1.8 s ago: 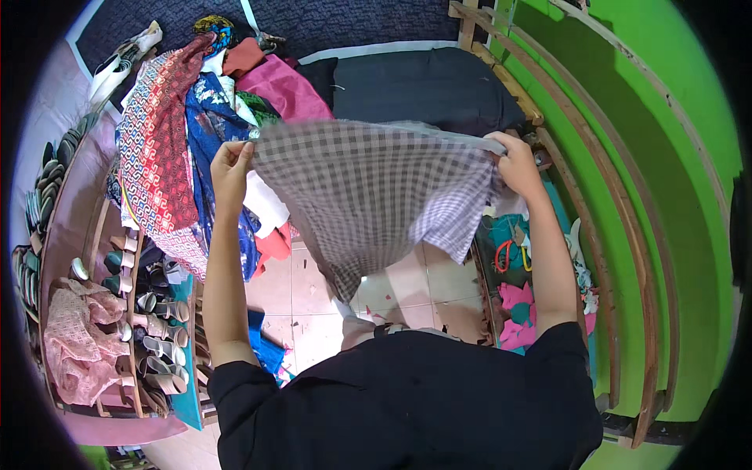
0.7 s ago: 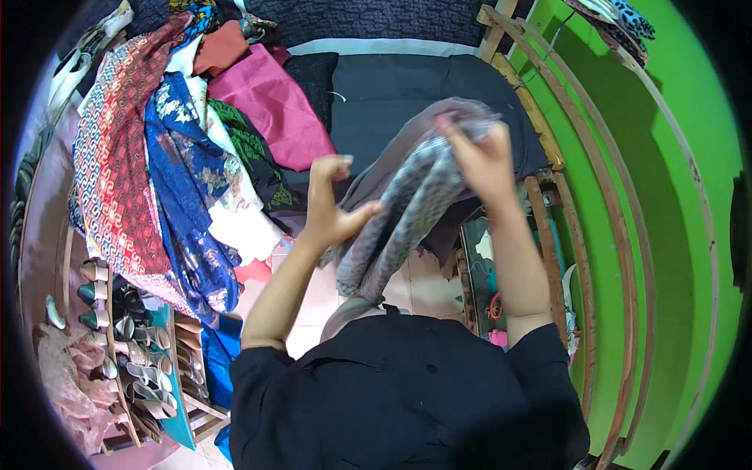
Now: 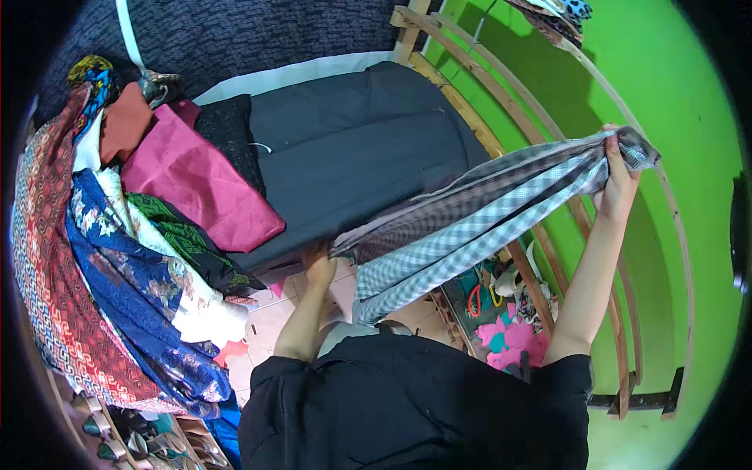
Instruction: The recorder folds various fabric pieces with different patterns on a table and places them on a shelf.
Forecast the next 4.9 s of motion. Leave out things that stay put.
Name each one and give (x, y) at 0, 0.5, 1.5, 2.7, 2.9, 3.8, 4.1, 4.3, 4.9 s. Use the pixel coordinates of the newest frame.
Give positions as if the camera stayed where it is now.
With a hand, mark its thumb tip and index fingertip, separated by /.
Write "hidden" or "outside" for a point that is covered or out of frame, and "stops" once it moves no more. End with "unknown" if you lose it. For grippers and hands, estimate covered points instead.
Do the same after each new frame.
gray and white checkered fabric: (470, 217) (388, 235) (368, 258) (296, 15) outside (338, 167) (335, 167) (329, 171) (339, 182)
left hand: (334, 256)/(328, 242) (194, 246)/(198, 253) (290, 267)/(281, 250) unknown
right hand: (613, 135)/(613, 127) (577, 179)/(576, 177) (462, 222)/(444, 224) outside outside (440, 223)/(432, 221) (433, 242)/(427, 224) (417, 225)/(431, 199) (430, 224)/(426, 226)

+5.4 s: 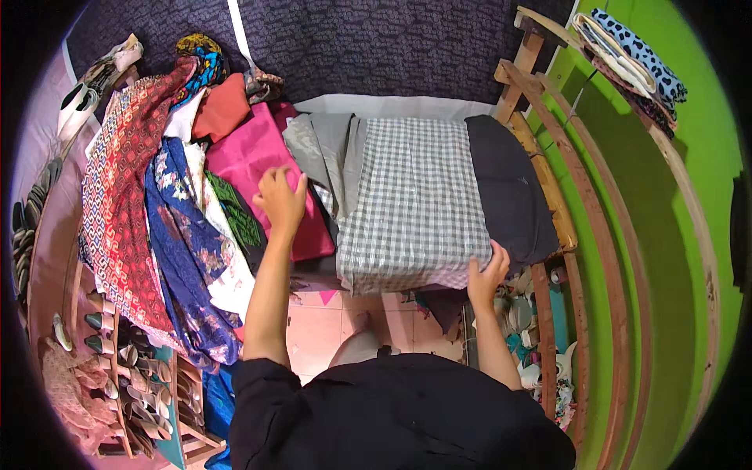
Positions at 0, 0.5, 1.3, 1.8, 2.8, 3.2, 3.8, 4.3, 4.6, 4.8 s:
gray and white checkered fabric: (408, 202) (398, 199) (408, 189) (412, 197) (404, 213) (406, 216) (405, 213) (404, 211) (399, 250) (399, 254)
left hand: (304, 177)/(286, 167) (265, 144)/(270, 143) (286, 180)/(292, 172) (426, 233)/(439, 218) (417, 275)/(429, 259) (325, 287)/(334, 264) (336, 289)/(349, 264) (319, 261)/(340, 245) (287, 291)/(314, 282) (279, 298)/(303, 293)
right hand: (476, 261)/(494, 242) (439, 218)/(453, 200) (295, 151)/(298, 150) (435, 159)/(437, 155) (439, 189)/(447, 170) (458, 229)/(457, 204) (486, 275)/(500, 251) (492, 275)/(473, 250) (504, 309)/(479, 295) (510, 318)/(484, 306)

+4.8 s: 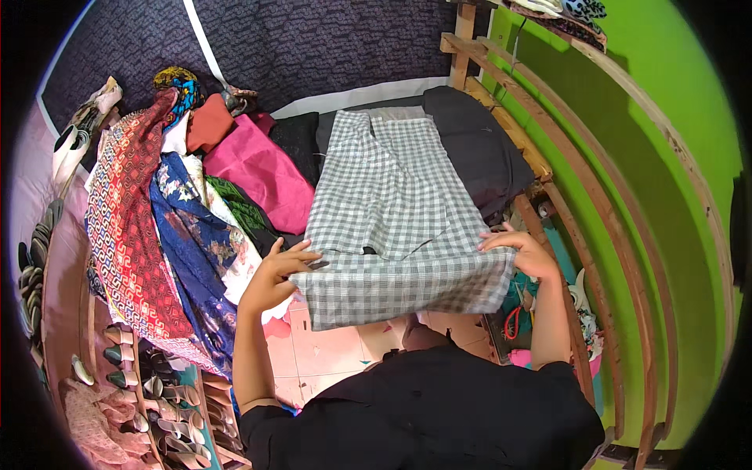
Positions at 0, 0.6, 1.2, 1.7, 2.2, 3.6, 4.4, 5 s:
gray and white checkered fabric: (394, 223) (388, 182) (379, 206) (385, 206) (387, 216) (387, 185) (395, 203) (392, 207)
left hand: (290, 287)/(311, 276) (300, 192)/(302, 193) (331, 168)/(333, 180) (342, 143)/(326, 133) (354, 165)/(344, 153) (325, 236)/(333, 226) (342, 174)/(340, 160) (374, 182)/(359, 171)
right hand: (512, 260)/(484, 253) (474, 177)/(471, 172) (427, 162)/(438, 152) (433, 140)/(440, 137) (420, 160)/(437, 150) (475, 213)/(470, 206) (443, 164)/(450, 137) (414, 178)/(423, 162)

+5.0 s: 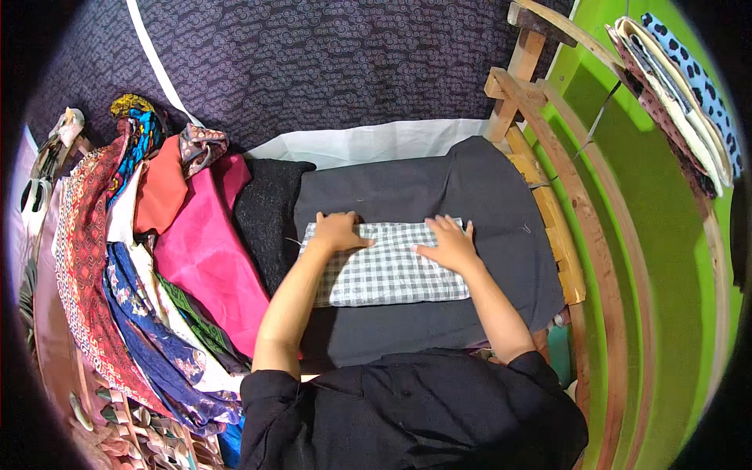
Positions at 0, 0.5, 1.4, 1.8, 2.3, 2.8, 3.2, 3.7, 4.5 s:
gray and white checkered fabric: (388, 264) (387, 212) (393, 249) (393, 234) (505, 196) (649, 44) (676, 77) stops
left hand: (370, 244)/(354, 222) (334, 198)/(327, 187) (375, 230)/(357, 224) (386, 222)/(386, 207) (453, 191)/(467, 151) unknown
right hand: (417, 248)/(432, 223) (456, 193)/(446, 181) (419, 267)/(440, 269) (429, 242)/(451, 222) (578, 243)/(607, 216) unknown

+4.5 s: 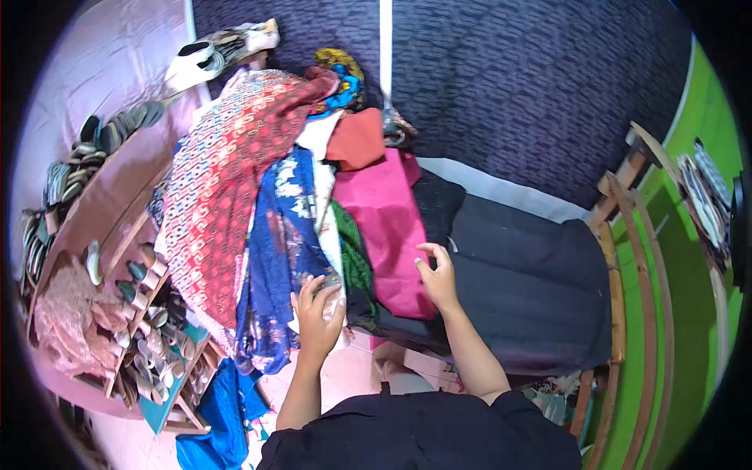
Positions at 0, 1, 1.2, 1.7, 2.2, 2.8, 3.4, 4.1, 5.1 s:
red geometric batik fabric: (221, 176) (227, 158) (231, 158) (245, 202) (298, 245) (362, 325) (418, 362) (430, 424) (375, 425)
left hand: (343, 306)/(339, 290) (231, 206)/(229, 205) (227, 217)/(227, 218) (311, 320)/(307, 314) (237, 241)/(207, 223) (300, 291)/(283, 270) (450, 377)/(474, 346) (458, 424)/(464, 417) (259, 360)/(231, 335)
right hand: (419, 260)/(420, 249) (308, 250)/(310, 222) (313, 255)/(321, 229) (322, 227)/(314, 225) (440, 349)/(434, 342) (581, 436)/(583, 425) (561, 443)/(559, 437) (559, 462)/(561, 455) (471, 398)/(473, 388)

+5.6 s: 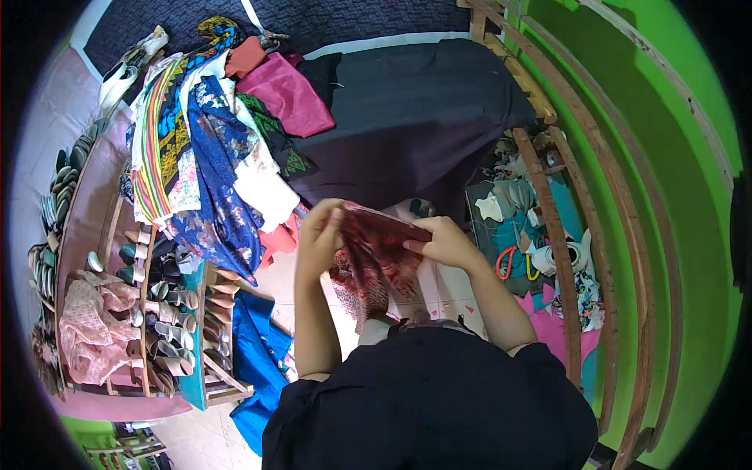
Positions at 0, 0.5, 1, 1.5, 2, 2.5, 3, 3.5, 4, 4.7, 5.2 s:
red geometric batik fabric: (376, 253) (386, 258) (378, 258) (308, 247) (387, 259) (418, 246) (412, 225) (417, 247) (408, 257) (413, 258) (399, 247)
left hand: (340, 210)/(345, 205) (365, 255)/(375, 235) (357, 215)/(363, 208) (91, 205)/(98, 197) (365, 234)/(354, 205) (398, 209)/(406, 196) (361, 179)/(366, 168) (396, 219)/(403, 206) (386, 230)/(389, 218) (260, 194)/(255, 203) (232, 207)/(230, 184)
right hand: (407, 246)/(410, 237) (410, 223)/(402, 215) (394, 234)/(392, 221) (467, 232)/(460, 222) (421, 222)/(419, 212) (445, 230)/(446, 217) (493, 212)/(493, 212) (450, 224)/(447, 212) (477, 197)/(469, 196) (561, 138)/(555, 139) (583, 124)/(576, 120)

